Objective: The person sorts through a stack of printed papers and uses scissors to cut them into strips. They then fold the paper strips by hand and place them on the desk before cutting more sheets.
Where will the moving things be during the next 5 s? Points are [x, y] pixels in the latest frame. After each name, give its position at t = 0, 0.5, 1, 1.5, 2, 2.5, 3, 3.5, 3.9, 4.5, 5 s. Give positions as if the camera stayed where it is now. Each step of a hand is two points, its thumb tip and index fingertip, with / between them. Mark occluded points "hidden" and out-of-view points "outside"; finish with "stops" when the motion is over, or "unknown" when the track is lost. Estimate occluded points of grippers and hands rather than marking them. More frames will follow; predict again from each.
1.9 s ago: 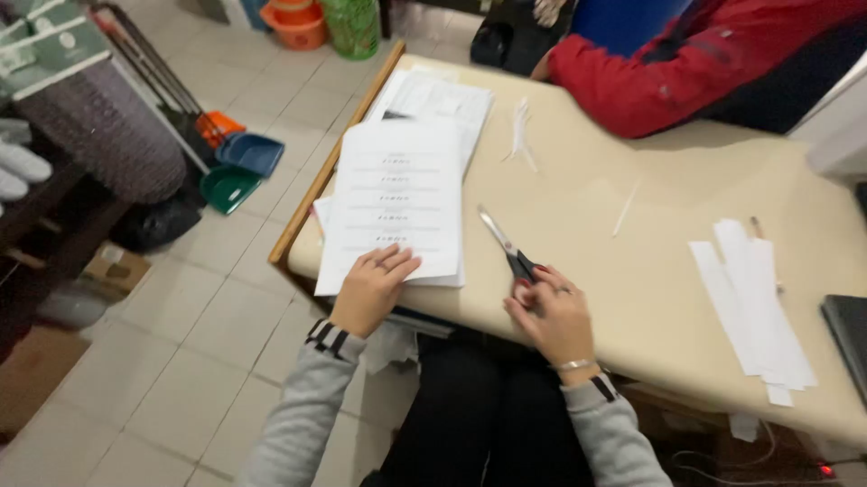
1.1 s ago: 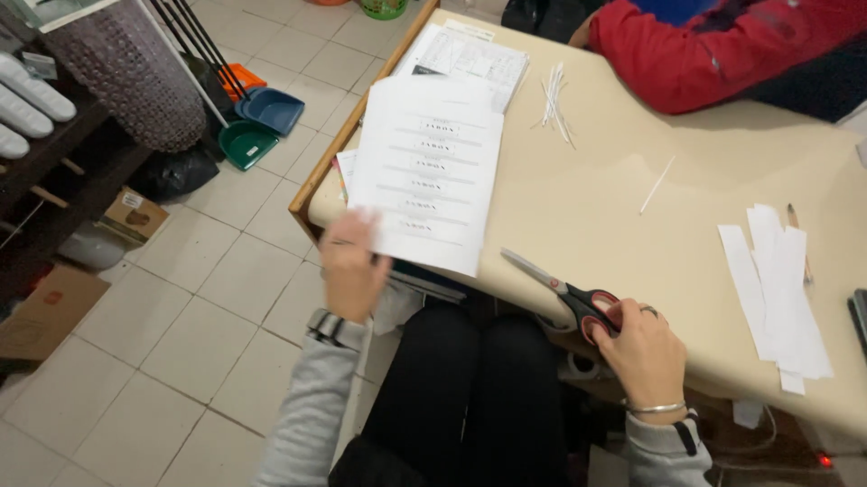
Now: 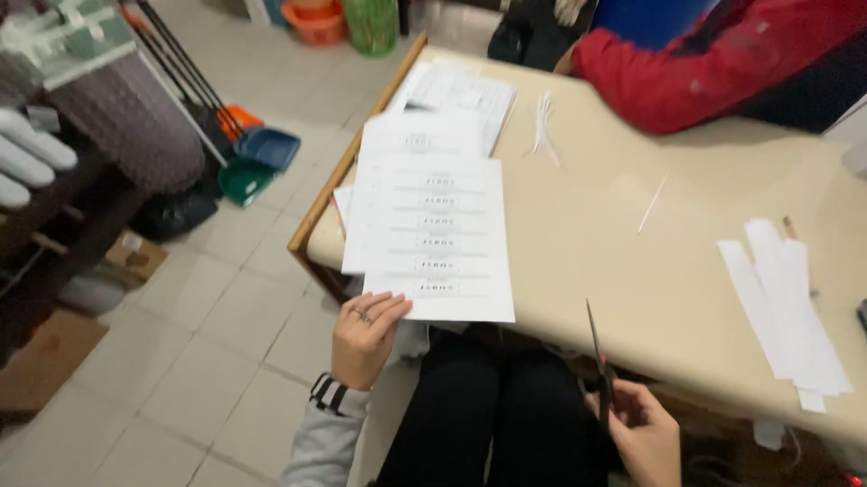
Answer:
red and black scissors: [601, 368] [597, 321] [598, 278] [633, 278] [681, 303] stops
stack of JABON label sheets: [433, 223] [408, 194] [415, 164] [454, 221] [529, 350] [532, 352] [633, 368] [563, 373] [549, 372] [554, 310] [572, 314]
small white paper slip: hidden hidden hidden hidden [447, 320] [448, 311] [415, 243] [393, 218] stops
left hand: [393, 313]/[402, 302] [400, 286]/[411, 247] [406, 229]/[408, 220] [454, 313]/[456, 304] [515, 441]/[512, 378] [444, 322]/[446, 318] [399, 259]/[399, 250] [397, 242]/[369, 209] [404, 256]/[384, 219] [476, 310]/[480, 293] [476, 328]/[480, 309]
right hand: [596, 400]/[605, 385] [622, 350]/[635, 330] [623, 309]/[633, 286] [663, 305]/[672, 291] [587, 392]/[580, 370] [587, 388]/[591, 366] [663, 419]/[671, 401] [613, 414]/[615, 396] [595, 416]/[596, 397] [613, 374]/[627, 348] [615, 376]/[629, 359]

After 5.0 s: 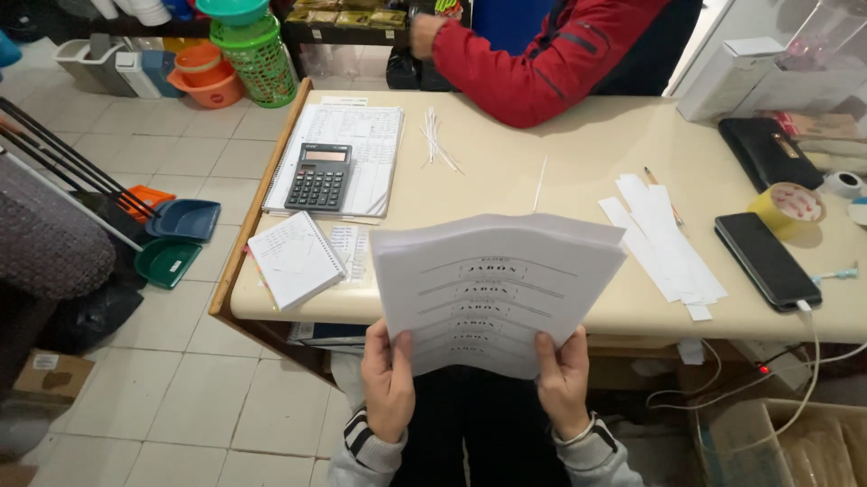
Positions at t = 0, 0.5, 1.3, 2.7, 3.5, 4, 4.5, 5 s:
stack of JABON label sheets: [488, 295] [483, 297] [466, 334] [485, 395] [481, 355] [479, 352] [489, 345] [494, 342]
left hand: [404, 335]/[405, 316] [406, 350]/[408, 333] [442, 399]/[459, 365] [452, 339]/[444, 306] [477, 402]/[503, 364] [426, 378]/[383, 341] [463, 412]/[479, 377] [463, 422]/[492, 391]
right hand: [543, 338]/[550, 319] [540, 343]/[546, 324] [518, 358]/[527, 329] [527, 380]/[534, 350] [523, 367]/[512, 357] [516, 362]/[505, 349] [525, 372]/[516, 345] [526, 386]/[515, 355]

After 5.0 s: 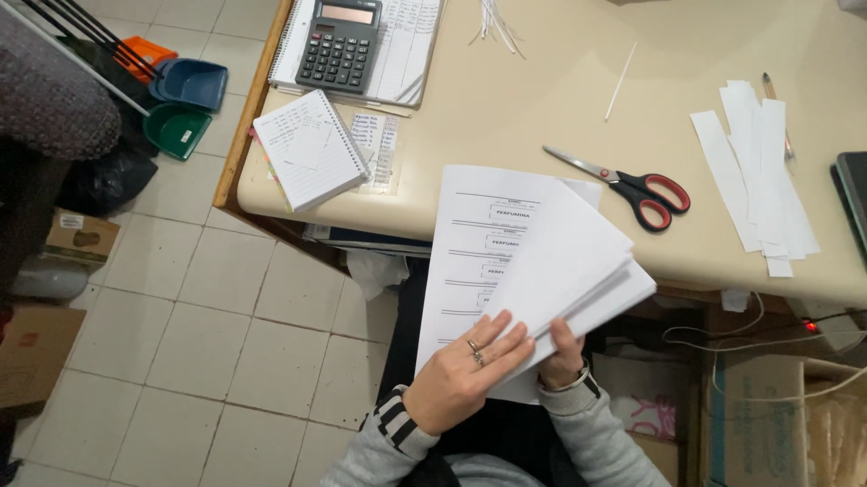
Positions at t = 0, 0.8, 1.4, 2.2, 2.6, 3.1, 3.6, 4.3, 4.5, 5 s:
stack of JABON label sheets: [531, 277] [544, 295] [579, 309] [458, 265] [427, 236] [365, 118] [353, 61] [363, 74] stops
PERFUMINA label sheet: hidden [495, 246] [455, 236] [556, 262] [545, 136] [451, 83] [534, 55] [450, 50] [432, 105] [442, 30]
PERFUMINA label sheet: hidden hidden hidden hidden hidden hidden hidden [492, 117] [456, 192] [444, 211]
left hand: [489, 363]/[528, 338] [452, 291]/[432, 261] [387, 271]/[380, 257] [429, 253]/[411, 237] [409, 224]/[409, 206] [378, 122]/[340, 81] [418, 99]/[384, 70] [399, 105]/[395, 101] [357, 108]/[353, 110] [359, 100]/[353, 89]
right hand: [555, 324]/[546, 288] [568, 325]/[583, 283] [572, 331]/[606, 292] [583, 305]/[590, 291] [551, 224]/[566, 193] [487, 89]/[489, 71] [555, 109]/[559, 98] [514, 145]/[516, 132] [480, 165]/[510, 124] [515, 151]/[529, 123]

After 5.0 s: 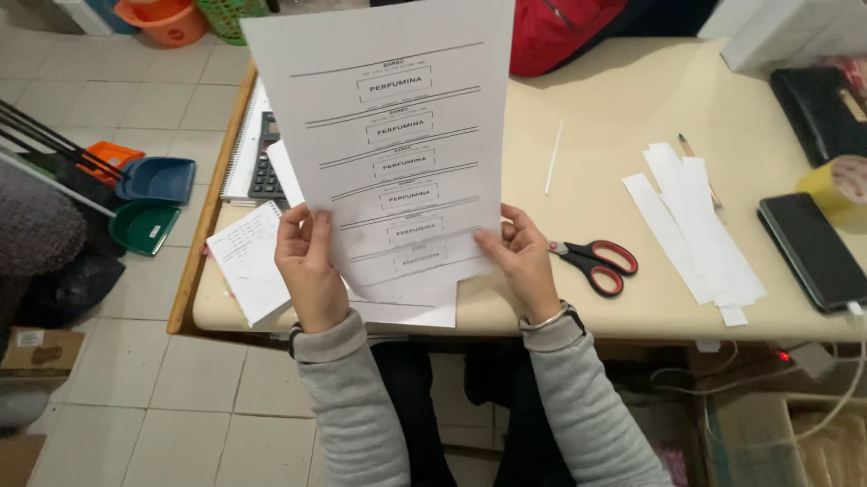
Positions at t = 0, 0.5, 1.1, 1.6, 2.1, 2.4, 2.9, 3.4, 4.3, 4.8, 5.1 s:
red and black scissors: [583, 257] [583, 257] [602, 256] [634, 280] [620, 361] [616, 376] [627, 364] [627, 363] [629, 356] [624, 362] [625, 366]
PERFUMINA label sheet: [393, 142] [477, 233] [402, 146] [412, 148] [480, 183] [478, 199] [488, 221] [494, 225] [492, 223] [495, 226] [493, 233]
left hand: [322, 215]/[316, 206] [291, 258]/[354, 198] [349, 223]/[344, 205] [385, 213]/[366, 206] [408, 238]/[402, 219] [411, 246]/[406, 232] [423, 254]/[418, 246] stops
right hand: [480, 235]/[490, 205] [619, 229]/[614, 219] [620, 277]/[626, 256] [640, 320]/[670, 308] [613, 408]/[606, 380] [616, 441]/[587, 375] [597, 399]/[607, 374] [600, 399]/[607, 372] [601, 386]/[610, 382] [599, 393]/[604, 381] [598, 398]/[604, 381]

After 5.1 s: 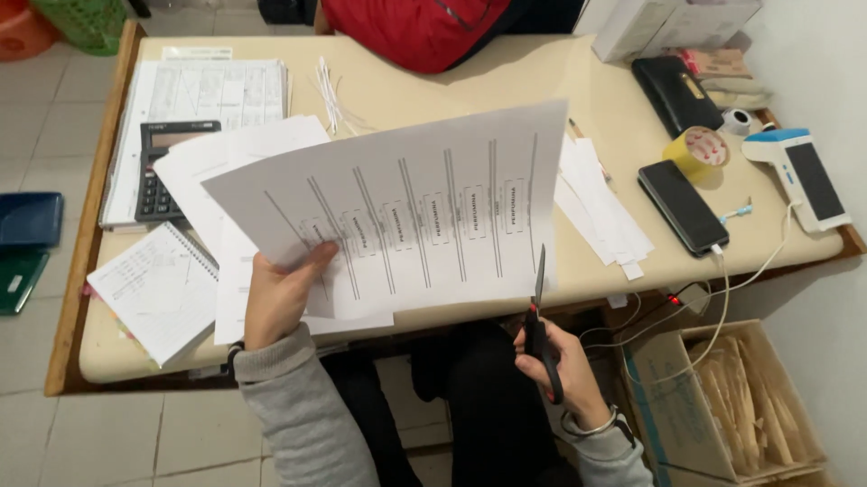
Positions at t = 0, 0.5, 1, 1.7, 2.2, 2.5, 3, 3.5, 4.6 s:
red and black scissors: [536, 325] [537, 318] [535, 321] [535, 316] [537, 313] [542, 310] [541, 307] [541, 303] [548, 291]
PERFUMINA label sheet: [401, 216] [401, 212] [399, 216] [400, 216] [405, 223] [416, 232] [414, 229] [413, 229] [422, 244]
left hand: [333, 249]/[331, 239] [332, 248]/[330, 238] [332, 249]/[331, 241] [333, 252]/[332, 254] [339, 253]/[340, 251] [345, 257]/[345, 253] [346, 255]/[343, 255] [346, 256]/[343, 256] [354, 264]/[351, 261]
right hand: [517, 359]/[521, 343] [517, 348]/[522, 344] [514, 349]/[525, 349] [517, 344]/[527, 353] [518, 347]/[525, 344] [518, 340]/[522, 335] [517, 333]/[523, 334] [515, 329]/[521, 333] [518, 324]/[521, 309]

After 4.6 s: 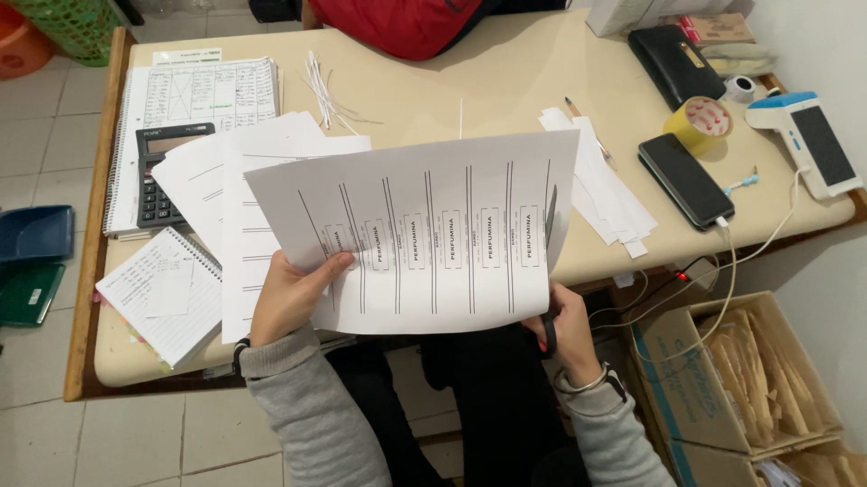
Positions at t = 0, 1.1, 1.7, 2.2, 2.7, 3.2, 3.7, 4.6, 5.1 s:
red and black scissors: [549, 275] [547, 271] [546, 266] [549, 256] [547, 250] [543, 247] [523, 215] [516, 212] [509, 209]
PERFUMINA label sheet: [417, 234] [417, 234] [416, 235] [419, 242] [417, 241] [415, 241] [406, 232] [401, 228] [398, 226]
right hand: [519, 309]/[523, 295] [520, 300]/[523, 289] [521, 301]/[521, 291] [520, 285]/[520, 265] [519, 280]/[520, 260] [519, 277]/[518, 259] [504, 253]/[503, 245] [499, 246]/[496, 233] [498, 242]/[493, 231]

